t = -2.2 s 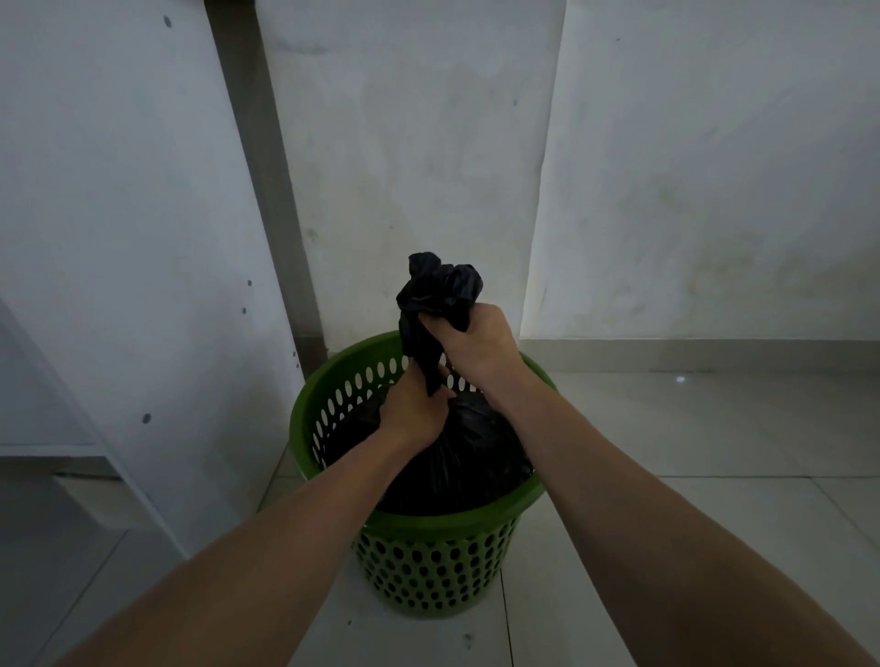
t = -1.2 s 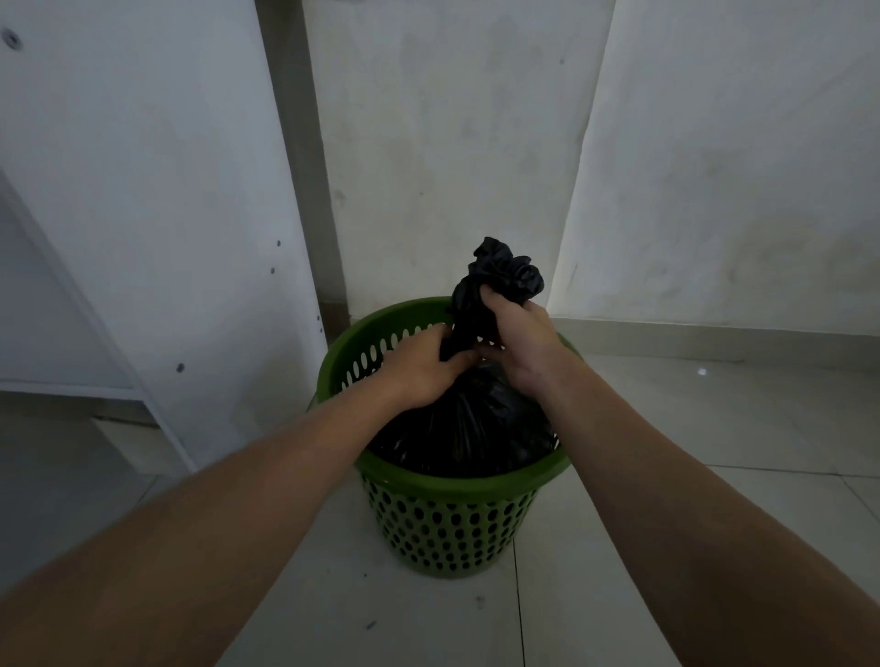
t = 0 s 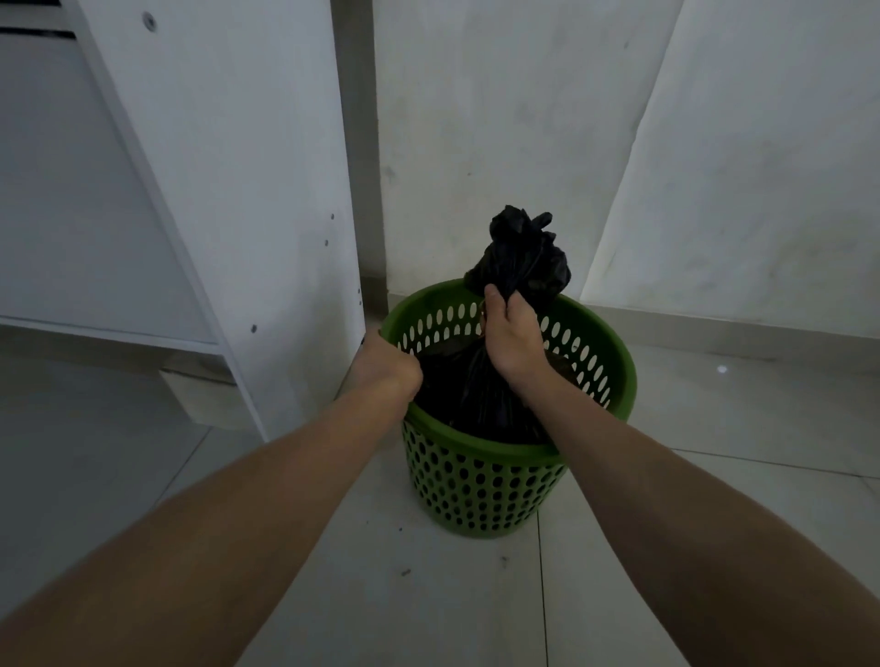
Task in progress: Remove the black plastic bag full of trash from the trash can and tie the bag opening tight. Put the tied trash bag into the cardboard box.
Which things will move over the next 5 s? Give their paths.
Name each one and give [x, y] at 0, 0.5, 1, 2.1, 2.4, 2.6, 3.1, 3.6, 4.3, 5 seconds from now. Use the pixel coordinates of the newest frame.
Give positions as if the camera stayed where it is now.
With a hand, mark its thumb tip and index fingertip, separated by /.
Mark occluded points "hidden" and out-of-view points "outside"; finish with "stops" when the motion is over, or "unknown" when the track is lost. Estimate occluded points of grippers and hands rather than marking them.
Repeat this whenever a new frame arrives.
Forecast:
full black trash bag: [488, 382] [498, 346] [524, 323] hidden hidden hidden hidden hidden hidden hidden
left hand: [402, 363]/[387, 338] [392, 342]/[389, 338] [547, 262]/[489, 164] unknown
right hand: [493, 287]/[479, 308] [539, 177]/[525, 206] [559, 78]/[542, 119] unknown

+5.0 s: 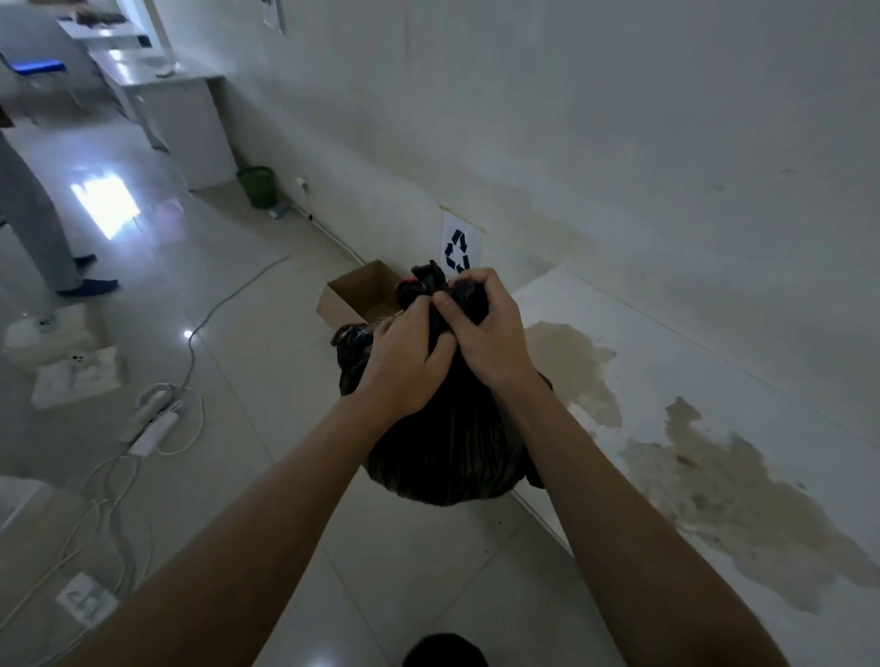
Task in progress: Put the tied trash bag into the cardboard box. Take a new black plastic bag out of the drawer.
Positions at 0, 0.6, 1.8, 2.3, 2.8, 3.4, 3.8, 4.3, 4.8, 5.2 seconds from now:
full black trash bag: [447, 419] [357, 257] [354, 227] [367, 271] [380, 296] [379, 296] [379, 296] [379, 296] [379, 296] hidden
left hand: [446, 328]/[443, 328] [354, 196]/[354, 199] [358, 212]/[362, 211] [362, 268]/[371, 267] [371, 292]/[381, 287] [369, 280]/[373, 284] [360, 228]/[363, 230] [337, 202]/[340, 209] [344, 256]/[343, 259] [393, 335]/[390, 341]
right hand: [439, 297]/[452, 291] [351, 177]/[360, 176] [357, 199]/[363, 199] [364, 262]/[369, 259] [375, 299]/[383, 288] [371, 288]/[379, 288] [363, 237]/[366, 240] [346, 218]/[346, 224] [355, 262]/[359, 267] [402, 349]/[407, 348]

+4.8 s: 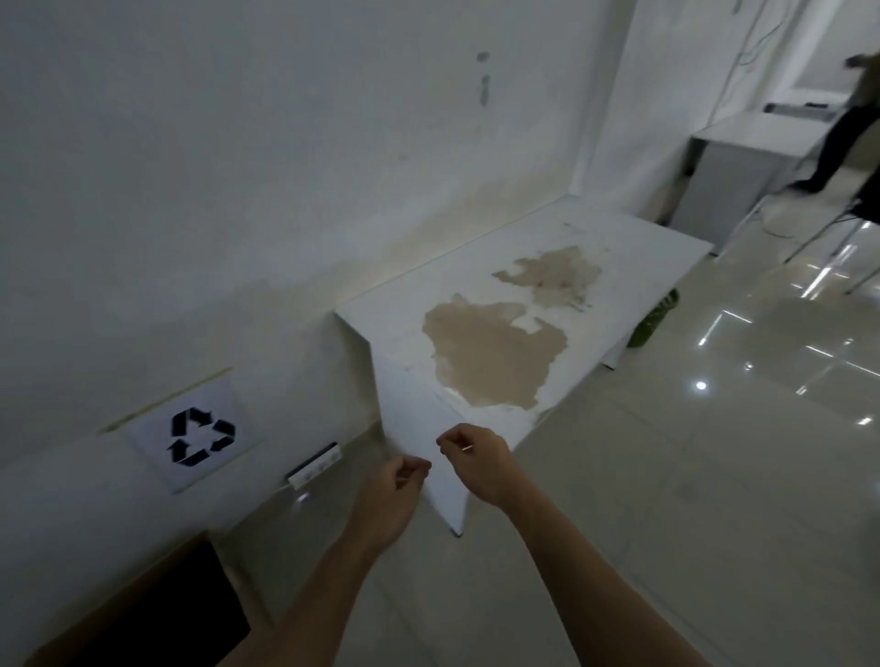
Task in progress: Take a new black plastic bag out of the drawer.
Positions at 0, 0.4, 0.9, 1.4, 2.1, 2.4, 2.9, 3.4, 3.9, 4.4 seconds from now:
left hand: [425, 464]/[433, 465] [549, 398]/[557, 400] [659, 322]/[660, 328] [720, 284]/[721, 287] [737, 245]/[743, 245] [729, 245]/[733, 244] [688, 276]/[674, 270] [683, 280]/[674, 271] stops
right hand: [443, 443]/[438, 447] [568, 387]/[556, 388] [671, 320]/[663, 321] [732, 281]/[723, 284] [746, 243]/[739, 245] [743, 243]/[737, 245] [697, 271]/[683, 260] [682, 276]/[682, 262] [659, 294]/[657, 286] [669, 282]/[669, 285]

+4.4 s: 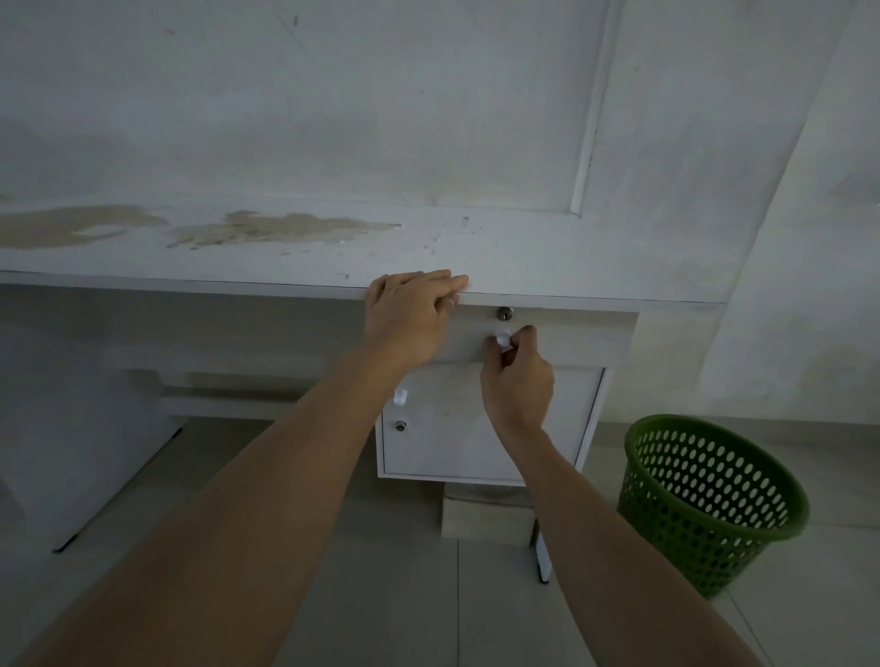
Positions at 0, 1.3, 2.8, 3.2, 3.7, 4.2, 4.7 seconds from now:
new empty black plastic bag: hidden [546, 360] [553, 306] [549, 121] [488, 251] [473, 251] [473, 248]
white desk drawer: [505, 337] [523, 418] [521, 418] [518, 414] [515, 416] [515, 349] [503, 332]
left hand: [448, 291]/[465, 273] [494, 392]/[507, 393] [500, 287]/[522, 295] [504, 63]/[533, 80] [496, 289]/[478, 289] [499, 270]/[454, 295] [498, 271]/[450, 293]
right hand: [502, 337]/[507, 351] [502, 448]/[513, 460] [500, 451]/[516, 464] [501, 449]/[514, 461] [509, 441]/[512, 459] [505, 357]/[516, 372] [508, 322]/[508, 338]

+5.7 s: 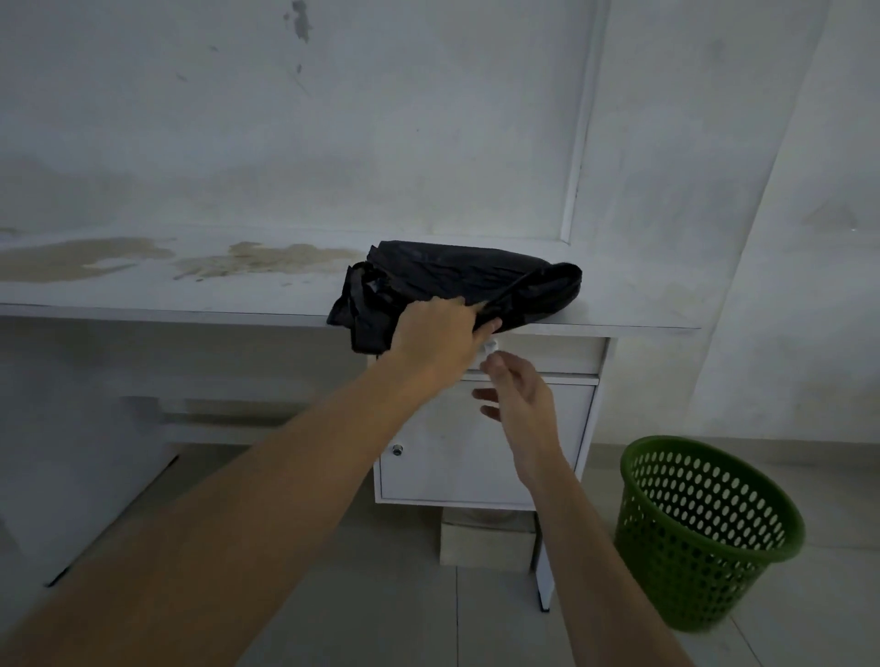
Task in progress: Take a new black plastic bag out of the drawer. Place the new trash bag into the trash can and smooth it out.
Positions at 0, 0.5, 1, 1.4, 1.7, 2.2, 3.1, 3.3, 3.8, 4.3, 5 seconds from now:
new empty black plastic bag: [454, 286] [573, 354] [572, 482] [662, 524] [702, 546] [705, 586] [708, 629] [722, 646] outside outside [747, 658]
left hand: [498, 314]/[483, 304] [540, 403]/[559, 371] [536, 463]/[529, 450] [684, 532]/[676, 506] [704, 537]/[697, 526] [665, 528]/[660, 517] [636, 560]/[642, 537] [629, 567]/[633, 540] [769, 609]/[726, 553] [679, 573]/[683, 531] [631, 537]/[631, 553]
right hand: [491, 355]/[492, 353] [588, 400]/[585, 390] [610, 524]/[600, 543] [659, 490]/[647, 501] [714, 530]/[685, 526] [742, 603]/[707, 573] [765, 571]/[753, 558] [765, 569]/[761, 565] [742, 556]/[738, 565] [719, 593]/[720, 554] [814, 566]/[793, 555]

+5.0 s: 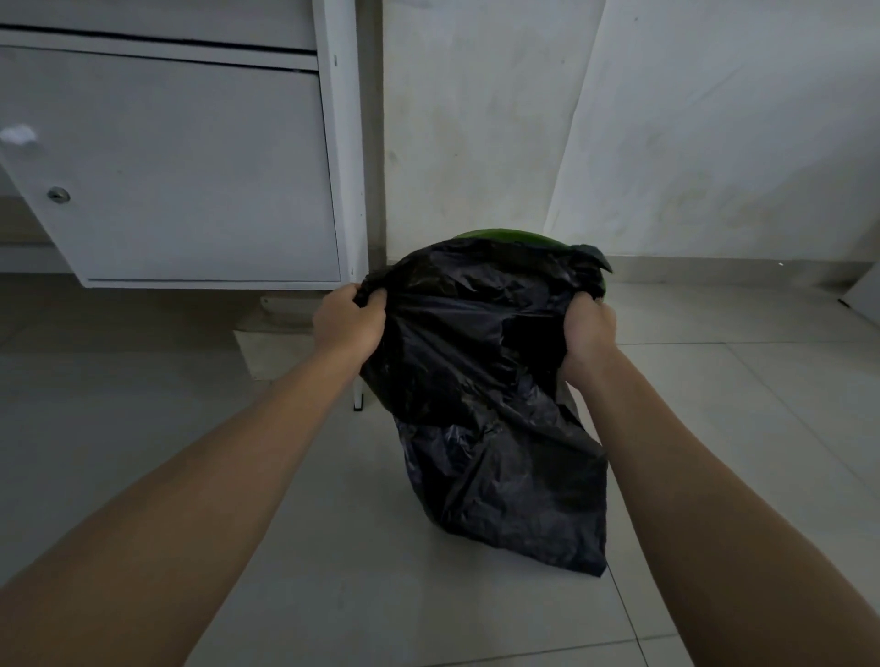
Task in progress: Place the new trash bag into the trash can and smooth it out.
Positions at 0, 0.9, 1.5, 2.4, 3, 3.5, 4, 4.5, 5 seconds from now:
new empty black plastic bag: [488, 399] [493, 401] [541, 439] [524, 429] [547, 446] [541, 424] [597, 432] [645, 397] [575, 226]
left hand: [377, 287]/[379, 307] [475, 258]/[469, 256] [456, 310]/[458, 311] [470, 313]/[455, 292] [440, 280]/[451, 284] [493, 250]/[475, 269] [538, 272]/[557, 279] [648, 322]/[632, 315] [606, 136]/[599, 137]
right hand: [574, 304]/[564, 302] [493, 306]/[486, 299] [569, 292]/[533, 300] [532, 305]/[566, 319] [581, 302]/[564, 304] [610, 355]/[592, 359] [653, 388]/[651, 388] [652, 269]/[625, 279] [591, 206]/[576, 202]

